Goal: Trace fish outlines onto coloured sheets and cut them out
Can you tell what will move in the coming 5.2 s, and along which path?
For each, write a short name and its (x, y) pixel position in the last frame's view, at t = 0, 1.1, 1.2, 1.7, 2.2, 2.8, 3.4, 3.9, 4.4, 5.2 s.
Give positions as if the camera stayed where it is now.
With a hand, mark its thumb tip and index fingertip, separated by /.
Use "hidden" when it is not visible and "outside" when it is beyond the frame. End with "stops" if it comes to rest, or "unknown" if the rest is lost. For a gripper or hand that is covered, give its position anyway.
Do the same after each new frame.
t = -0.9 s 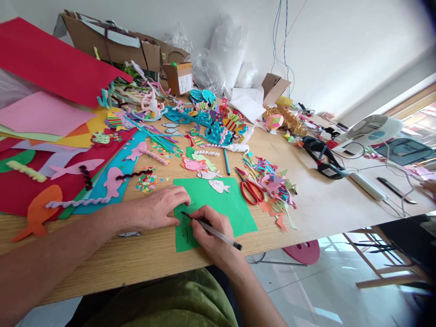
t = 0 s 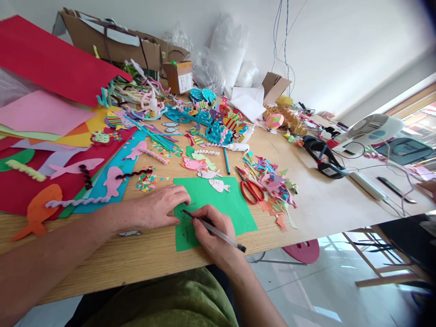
clear pen with black ends: (215, 231) (209, 231) (210, 230) (208, 230) (208, 229) (209, 229) (209, 230) (268, 238) (268, 245) (260, 238)
left hand: (177, 221)/(186, 209) (179, 219)/(186, 210) (178, 219)/(186, 210) (176, 221)/(185, 210) (177, 221)/(185, 210) (177, 221)/(186, 210) (177, 220)/(186, 209) (180, 215)/(185, 208) (181, 182)/(187, 181) (187, 177)/(192, 180)
right hand: (195, 220)/(189, 220) (191, 222)/(185, 221) (192, 222)/(186, 221) (191, 222)/(185, 221) (191, 221)/(185, 221) (192, 221)/(185, 221) (193, 221)/(186, 221) (245, 215)/(242, 212) (248, 222)/(240, 219) (245, 224)/(237, 218)

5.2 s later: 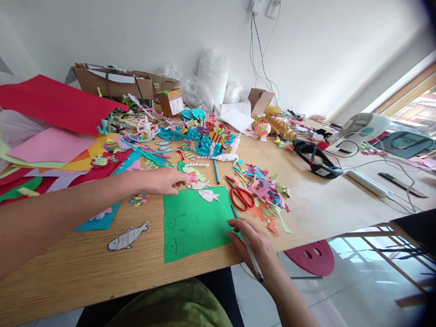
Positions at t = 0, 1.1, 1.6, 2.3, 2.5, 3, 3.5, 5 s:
clear pen with black ends: (247, 243) (223, 199) (223, 201) (202, 202) (197, 203) (194, 206) stops
small white paper fish template: (208, 194) (208, 194) (209, 194) (186, 198) (179, 200) stops
left hand: (176, 189)/(181, 192) (191, 197)/(199, 194) (200, 189)/(207, 185) (188, 194)/(184, 192) (174, 193)/(174, 192) (161, 193)/(169, 202) (162, 194)/(174, 204) (167, 200)/(177, 209)
right hand: (231, 231)/(225, 225) (218, 200)/(214, 188) (219, 199)/(214, 189) (197, 203)/(190, 192) (193, 203)/(185, 194) (191, 202)/(183, 198) stops

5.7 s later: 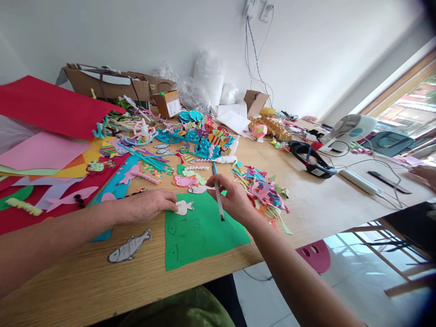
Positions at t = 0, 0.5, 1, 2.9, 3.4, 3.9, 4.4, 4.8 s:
clear pen with black ends: (218, 192) (207, 212) (201, 215) (201, 208) (201, 208) (203, 202) (199, 200) (198, 200)
right hand: (208, 191)/(207, 187) (194, 208)/(192, 207) (189, 211)/(188, 212) (192, 209)/(187, 205) (191, 209)/(185, 206) (196, 205)/(191, 205) (188, 211)/(185, 211) (187, 212)/(186, 213)

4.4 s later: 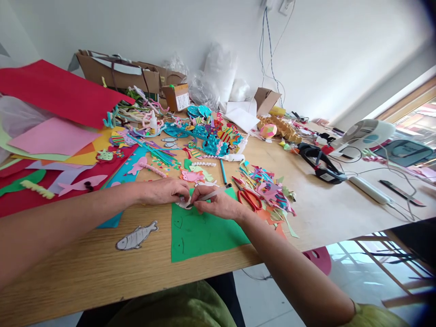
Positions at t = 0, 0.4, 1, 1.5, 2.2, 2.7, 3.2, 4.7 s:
clear pen with black ends: (207, 196) (206, 195) (203, 196) (199, 200) (201, 201) (210, 203) (213, 200) (210, 196)
left hand: (184, 199)/(186, 208) (184, 200)/(184, 209) (182, 199)/(182, 207) (179, 197)/(177, 204) (181, 199)/(180, 205) (186, 203)/(185, 208) stops
right hand: (196, 206)/(193, 206) (195, 207)/(193, 207) (191, 207)/(189, 208) (183, 206)/(181, 207) (186, 208)/(185, 208) (195, 211)/(193, 212) (199, 210)/(198, 208) (201, 201)/(202, 200)

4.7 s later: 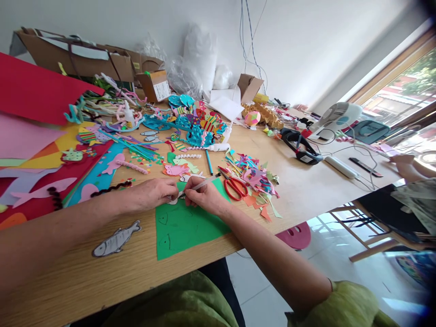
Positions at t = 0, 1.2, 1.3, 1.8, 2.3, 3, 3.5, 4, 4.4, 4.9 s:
clear pen with black ends: (195, 188) (198, 187) (199, 188) (203, 189) (205, 189) (205, 187) (201, 185) stops
left hand: (171, 197)/(173, 204) (172, 197)/(175, 203) (172, 198)/(176, 203) (172, 198)/(181, 200) stops

